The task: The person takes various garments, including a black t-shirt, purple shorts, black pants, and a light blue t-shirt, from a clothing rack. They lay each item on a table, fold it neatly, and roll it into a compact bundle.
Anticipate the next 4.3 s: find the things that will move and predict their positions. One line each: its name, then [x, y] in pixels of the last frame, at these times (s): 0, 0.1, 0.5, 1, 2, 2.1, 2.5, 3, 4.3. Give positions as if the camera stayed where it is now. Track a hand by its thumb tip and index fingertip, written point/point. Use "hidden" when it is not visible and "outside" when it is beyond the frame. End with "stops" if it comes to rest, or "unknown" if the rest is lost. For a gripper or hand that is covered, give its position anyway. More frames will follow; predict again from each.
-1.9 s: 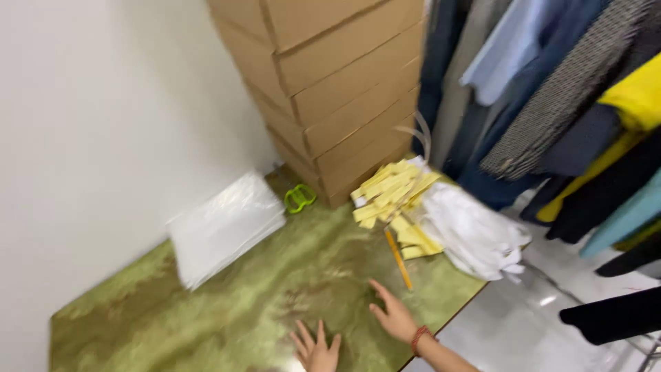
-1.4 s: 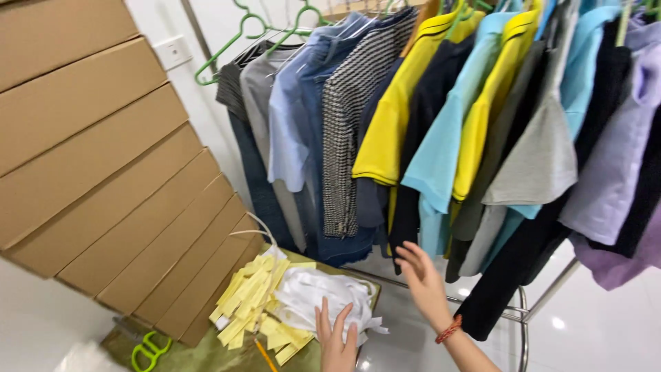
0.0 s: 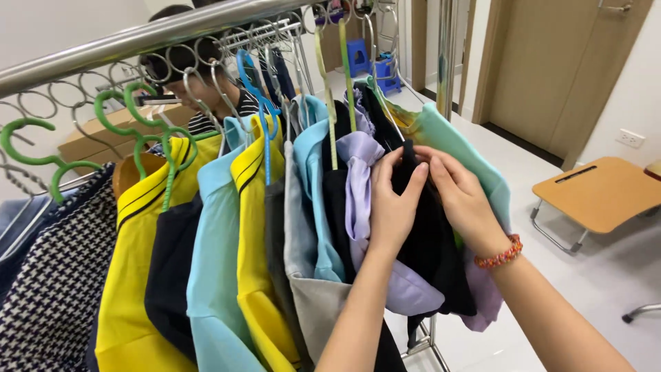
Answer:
black printed t-shirt: [432, 243] [431, 247] [406, 253] [395, 257] [407, 251] [409, 256] [414, 281] [418, 320] outside
silver wire hanger: [390, 116] [390, 116] [378, 137] [374, 140] [403, 146] [418, 142] [459, 109] [407, 150] hidden
left hand: [425, 168]/[405, 149] [422, 176]/[407, 162] [402, 178]/[391, 180] [385, 217]/[386, 207] [407, 195]/[407, 192] [405, 195]/[402, 192] [399, 199]/[398, 204] [423, 218]/[422, 216] outside
right hand: [432, 158]/[415, 146] [414, 148]/[406, 133] [379, 143]/[376, 151] [373, 145]/[368, 150] [431, 153]/[402, 179] [464, 147]/[421, 170] [542, 113]/[483, 124] [457, 208]/[468, 169] outside

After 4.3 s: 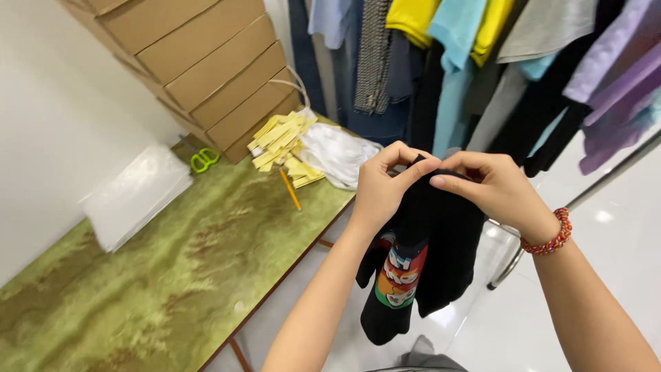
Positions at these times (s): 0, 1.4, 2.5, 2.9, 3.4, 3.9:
black printed t-shirt: [423, 248] [378, 346] outside outside outside [380, 355]
left hand: [435, 163]/[429, 167] [289, 336]/[283, 335] [345, 331]/[346, 314] [343, 326]/[344, 305] [317, 361]/[308, 343] [311, 338]/[322, 333]
right hand: [434, 182]/[433, 180] [421, 272]/[424, 272] [355, 319]/[349, 324] [347, 321]/[364, 296] [329, 320]/[346, 310] [349, 324]/[354, 307]

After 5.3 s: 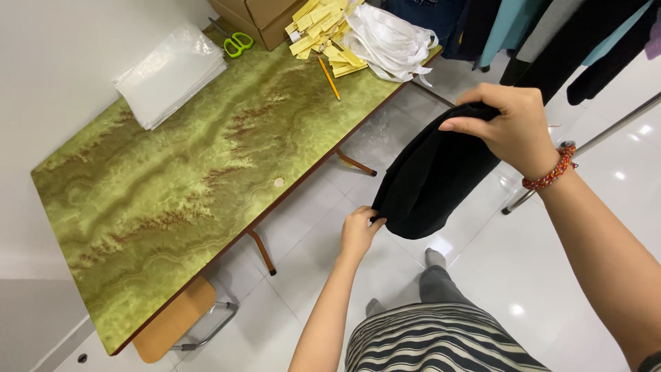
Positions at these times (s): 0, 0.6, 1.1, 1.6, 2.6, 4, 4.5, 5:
black printed t-shirt: [434, 176] [426, 159] [385, 147] [342, 210] [165, 255] [188, 216] [172, 211] [170, 215]
left hand: [384, 219]/[381, 217] [334, 190]/[336, 188] [334, 203]/[332, 202] [261, 302]/[258, 304] outside [114, 264]/[98, 275] [132, 257]/[106, 252] [115, 258]/[80, 243]
right hand: [443, 126]/[463, 107] [474, 96]/[471, 89] [439, 64]/[435, 59] [336, 136]/[335, 125] [121, 193]/[116, 182] [168, 165]/[175, 155] [141, 224]/[129, 210] [158, 249]/[136, 220]

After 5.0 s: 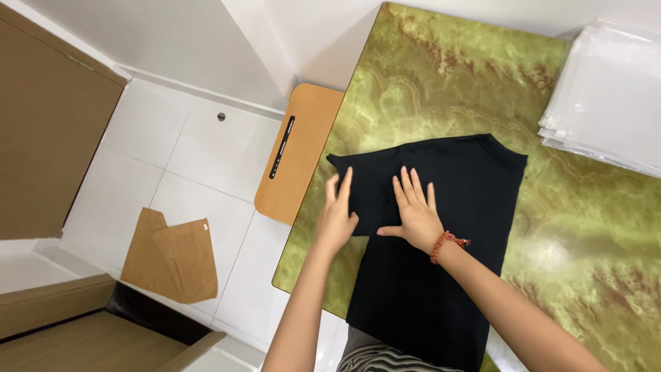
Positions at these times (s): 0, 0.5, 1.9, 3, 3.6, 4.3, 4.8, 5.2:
black printed t-shirt: [434, 248] [444, 251] [435, 250] [433, 257] [430, 263] [429, 267] [428, 276] [429, 282]
left hand: [353, 219]/[349, 168] [430, 269]/[434, 235] [410, 168]/[408, 148] [417, 175]/[408, 167] [407, 180]/[415, 167] [402, 191]/[401, 163] [395, 201]/[396, 199] [395, 217]/[397, 205]
right hand: [378, 234]/[394, 178] [438, 224]/[436, 218] [489, 166]/[499, 150] [490, 197]/[498, 178] [490, 205]/[496, 192] [488, 213]/[499, 196] [485, 231]/[494, 224] [485, 231]/[490, 232]

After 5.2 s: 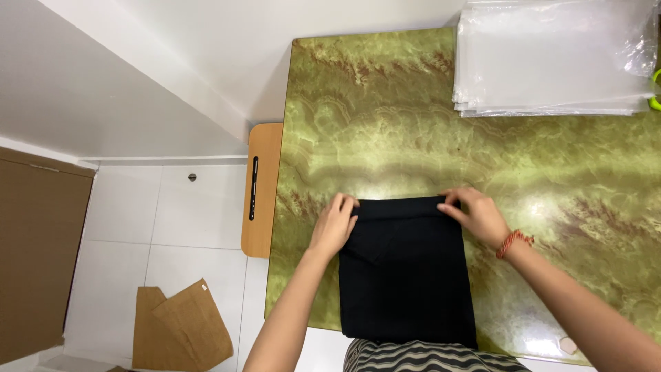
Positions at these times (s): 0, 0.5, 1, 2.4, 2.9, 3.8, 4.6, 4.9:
black printed t-shirt: [405, 269] [405, 271] [403, 282] [398, 290] [398, 292] [397, 280] [395, 293] [393, 287]
left hand: [357, 218]/[356, 206] [357, 220]/[357, 206] [350, 254]/[359, 240] [346, 276]/[352, 259] [354, 277]/[352, 266] [353, 239]/[351, 227] [355, 283]/[357, 265] [376, 264]/[376, 231]
right hand: [439, 205]/[445, 205] [440, 211]/[444, 203] [439, 246]/[445, 240] [438, 263]/[441, 250] [421, 267]/[420, 237] [424, 244]/[447, 207] [402, 255]/[407, 230] [402, 269]/[406, 239]

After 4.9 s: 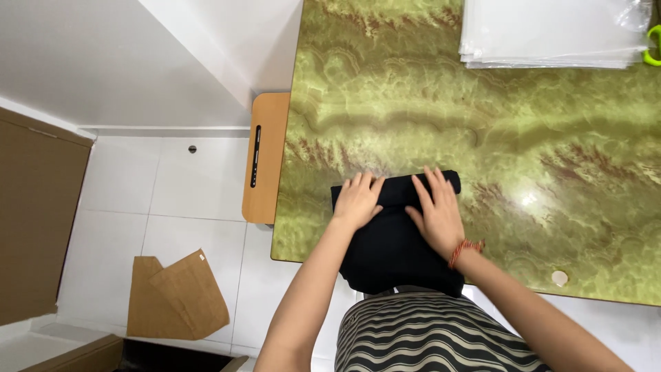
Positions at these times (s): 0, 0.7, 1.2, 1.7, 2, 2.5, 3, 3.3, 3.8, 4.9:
black printed t-shirt: [398, 227] [413, 196] [414, 201] [423, 208] [422, 211] [416, 189] [422, 198] [422, 202] [409, 194] [322, 184]
left hand: [381, 209]/[382, 177] [387, 169]/[383, 151] [387, 177]/[395, 155] [409, 219]/[406, 188] [388, 208]/[401, 169] [383, 199]/[378, 169] [384, 215]/[394, 188] [386, 219]/[397, 196] [399, 200]/[392, 174] [326, 217]/[317, 190]
right hand: [407, 208]/[413, 176] [442, 192]/[451, 166] [449, 191]/[461, 165] [439, 171]/[437, 145] [440, 178]/[438, 158] [445, 174]/[451, 143] [452, 170]/[456, 149] [436, 191]/[434, 166] [437, 187]/[435, 166] [380, 205]/[378, 179]

